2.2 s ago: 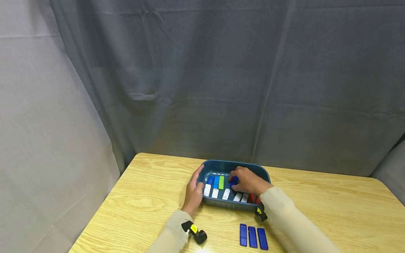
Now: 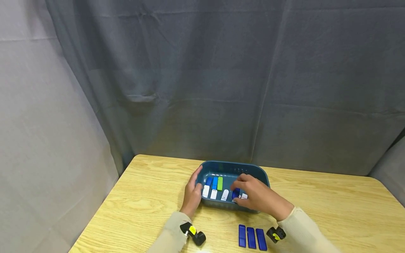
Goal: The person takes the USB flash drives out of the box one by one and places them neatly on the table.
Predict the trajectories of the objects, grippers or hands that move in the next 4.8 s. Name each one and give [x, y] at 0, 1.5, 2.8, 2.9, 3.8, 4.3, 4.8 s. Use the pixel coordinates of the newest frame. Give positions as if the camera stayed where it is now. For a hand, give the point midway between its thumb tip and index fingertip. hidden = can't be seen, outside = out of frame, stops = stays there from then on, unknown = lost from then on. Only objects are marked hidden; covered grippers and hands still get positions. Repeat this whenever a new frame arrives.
dark blue USB flash drive: [236, 193] [238, 215] [233, 230] [233, 231] [233, 236] stops
right hand: [238, 195] [240, 215] [234, 228] [234, 229] [233, 235] stops

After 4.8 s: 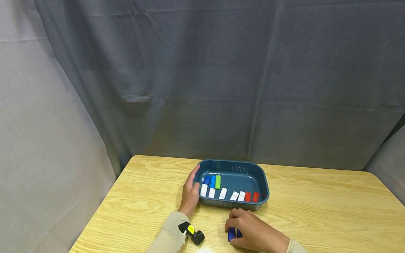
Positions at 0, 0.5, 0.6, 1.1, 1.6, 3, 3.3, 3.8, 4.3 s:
right hand: [232, 234] [232, 234] [232, 234] [232, 234] [232, 235] [229, 229] [229, 228] [228, 226] [228, 219]

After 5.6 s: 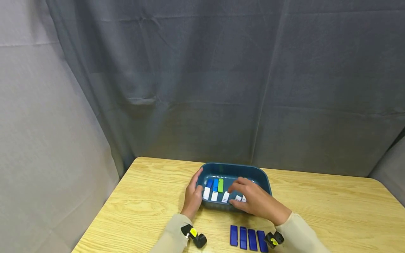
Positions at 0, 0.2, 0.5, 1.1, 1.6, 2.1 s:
right hand: [234, 196] [233, 194] [233, 192] [231, 188] [231, 185] [230, 184]

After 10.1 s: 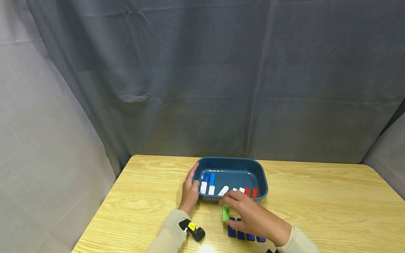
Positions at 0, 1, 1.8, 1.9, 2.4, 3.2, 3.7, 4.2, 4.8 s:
green USB flash drive: [225, 213] [225, 223] [224, 226] stops
right hand: [227, 212] [227, 221] [226, 224] [226, 225] stops

